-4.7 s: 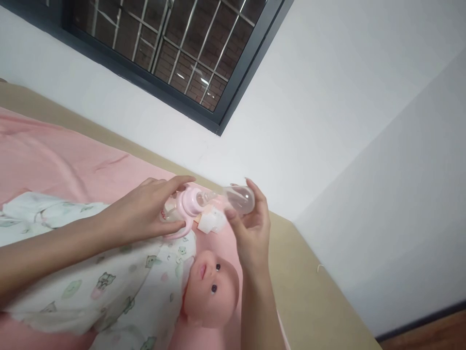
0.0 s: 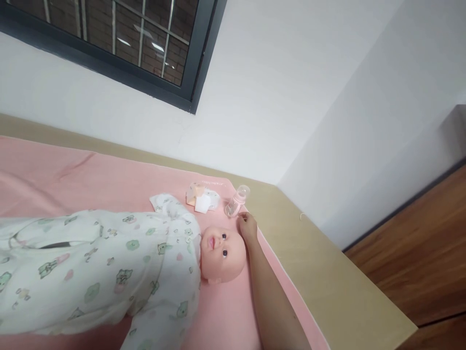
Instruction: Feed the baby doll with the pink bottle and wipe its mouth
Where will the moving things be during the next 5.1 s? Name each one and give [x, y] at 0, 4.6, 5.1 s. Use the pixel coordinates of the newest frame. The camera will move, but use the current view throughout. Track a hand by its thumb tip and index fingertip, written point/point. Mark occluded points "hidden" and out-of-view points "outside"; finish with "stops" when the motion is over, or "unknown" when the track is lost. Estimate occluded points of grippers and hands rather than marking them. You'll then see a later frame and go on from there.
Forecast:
pink baby bottle: [235, 203] [237, 191] [182, 207]
clear bottle cap: [243, 192] [248, 180] [204, 192]
right hand: [242, 220]/[238, 216] [232, 193]/[247, 180] [167, 230]/[197, 180]

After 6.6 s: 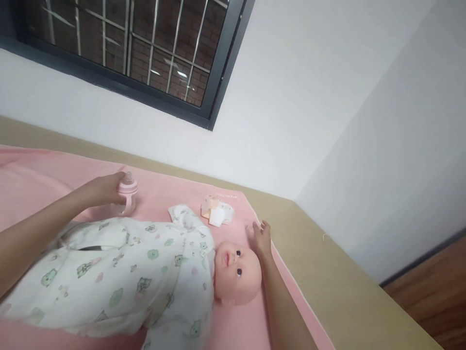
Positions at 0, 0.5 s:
left hand: [127, 188]/[127, 186] [126, 188]/[126, 177]

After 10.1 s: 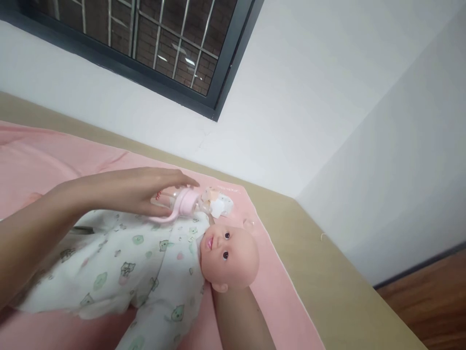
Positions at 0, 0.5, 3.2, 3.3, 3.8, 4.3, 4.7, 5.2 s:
pink baby bottle: [178, 202] [148, 180] [163, 190] stops
baby doll in printed onesie: [130, 259] [129, 252] [163, 274] stops
white wipe: [218, 207] [218, 207] hidden hidden [213, 213] [218, 206] [210, 218] [201, 236]
left hand: [170, 206]/[194, 188] [142, 180]/[163, 167] [254, 234]/[234, 239] [251, 224]/[232, 225] [221, 212]/[224, 199] [224, 220]/[219, 209] [226, 229]/[218, 224] [214, 255]/[206, 240]
right hand: [232, 274]/[234, 274] [213, 224]/[212, 222] [238, 213]/[228, 216] [234, 212]/[225, 215] [234, 212]/[220, 216] [243, 210]/[226, 207] [232, 211]/[222, 208] [229, 210]/[220, 207]

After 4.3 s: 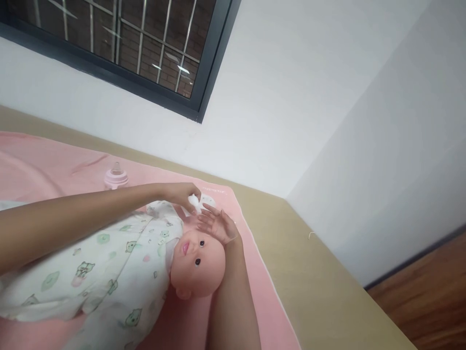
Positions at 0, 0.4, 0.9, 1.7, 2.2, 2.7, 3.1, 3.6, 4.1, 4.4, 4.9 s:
white wipe: [194, 205] [175, 214] [162, 232] [168, 249] [170, 244] [171, 243] [173, 243] [175, 245] [175, 248] [176, 249] [170, 240]
left hand: [198, 219]/[195, 208] [189, 224]/[184, 221] [171, 251]/[167, 236] [172, 252]/[177, 257] [170, 243]/[174, 252] [168, 235]/[179, 245] [166, 234]/[181, 244] [166, 239]/[188, 248] [161, 243]/[188, 251] [159, 242]/[187, 248] [166, 233]/[183, 239]
right hand: [220, 209]/[205, 206] [210, 210]/[201, 208] [207, 209]/[200, 206] stops

